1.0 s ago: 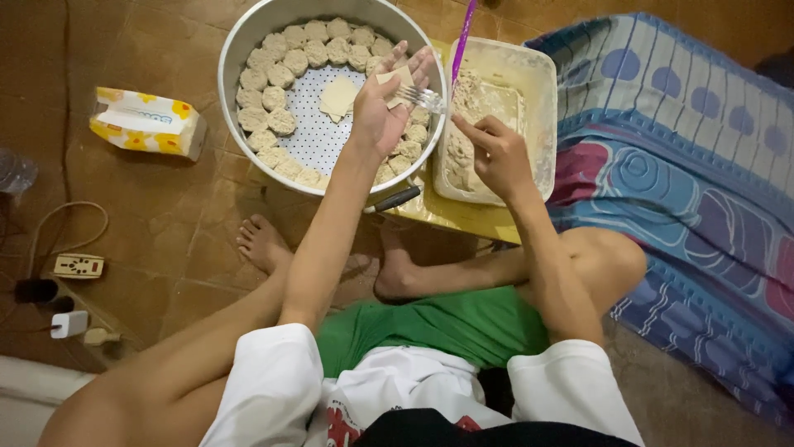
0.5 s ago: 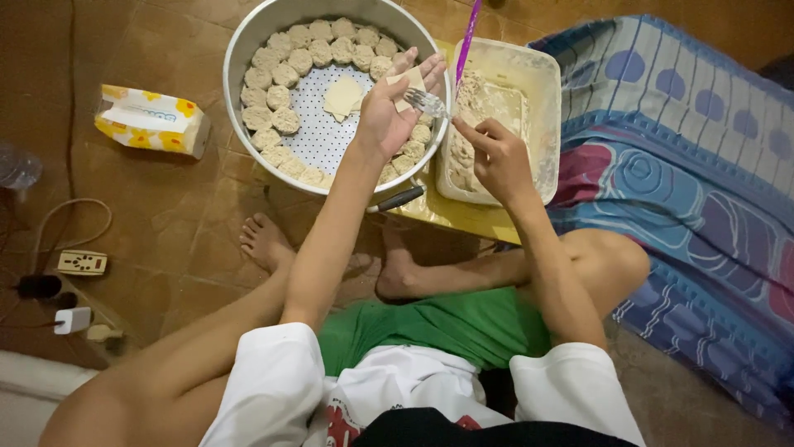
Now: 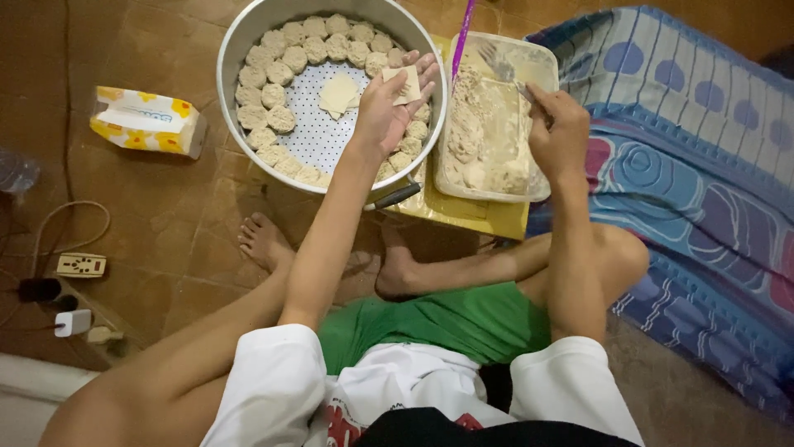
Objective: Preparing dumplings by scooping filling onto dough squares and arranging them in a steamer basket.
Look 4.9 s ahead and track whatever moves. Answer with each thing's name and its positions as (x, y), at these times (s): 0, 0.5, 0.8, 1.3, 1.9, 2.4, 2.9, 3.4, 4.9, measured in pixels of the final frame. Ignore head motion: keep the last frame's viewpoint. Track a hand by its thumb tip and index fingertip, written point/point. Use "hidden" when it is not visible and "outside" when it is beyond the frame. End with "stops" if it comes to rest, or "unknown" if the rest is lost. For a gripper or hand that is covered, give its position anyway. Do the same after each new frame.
metal fork: (516, 82) (499, 111) (497, 109) (495, 106) (497, 97) (447, 105) (445, 104) (450, 104) (515, 102)
left hand: (405, 73)/(416, 56) (414, 88)/(415, 57) (413, 81)/(417, 56) (416, 83)/(410, 53) (409, 82)/(413, 54) (401, 61)/(420, 53) (409, 74)/(417, 52) (407, 73)/(414, 45) (399, 73)/(405, 68)
right hand: (536, 103)/(527, 84) (510, 114)/(508, 115) (507, 110)/(506, 108) (506, 107)/(503, 109) (508, 103)/(504, 106) (470, 121)/(460, 110) (474, 124)/(455, 108) (480, 123)/(461, 110) (529, 110)/(523, 116)

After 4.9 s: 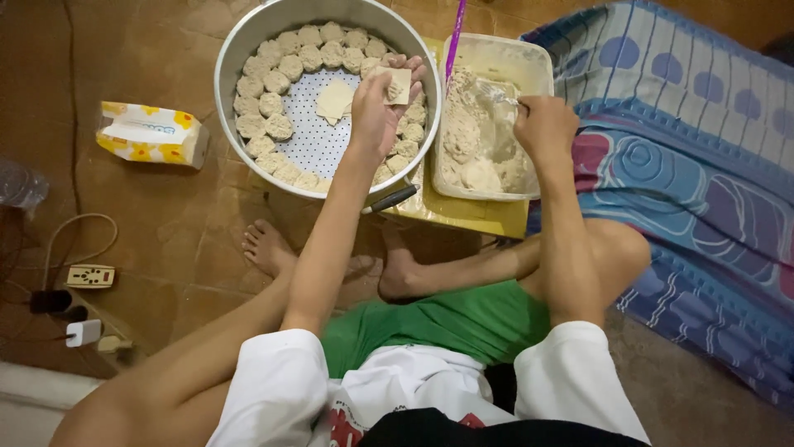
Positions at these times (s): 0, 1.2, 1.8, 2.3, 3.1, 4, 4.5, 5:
metal fork: (511, 102) (497, 89) (492, 89) (444, 103) (446, 100) (463, 103) (506, 101) (493, 101)
left hand: (393, 78)/(398, 73) (394, 74)/(406, 63) (392, 70)/(409, 60) (402, 72)/(407, 51) (399, 77)/(403, 49) (391, 75)/(397, 50) (405, 82)/(405, 54) (409, 85)/(406, 55)
right hand: (525, 109)/(519, 116) (505, 94)/(500, 93) (498, 103)/(491, 92) (472, 125)/(452, 112) (474, 122)/(455, 107) (480, 118)/(468, 106) (522, 110)/(512, 102) (503, 103)/(500, 97)

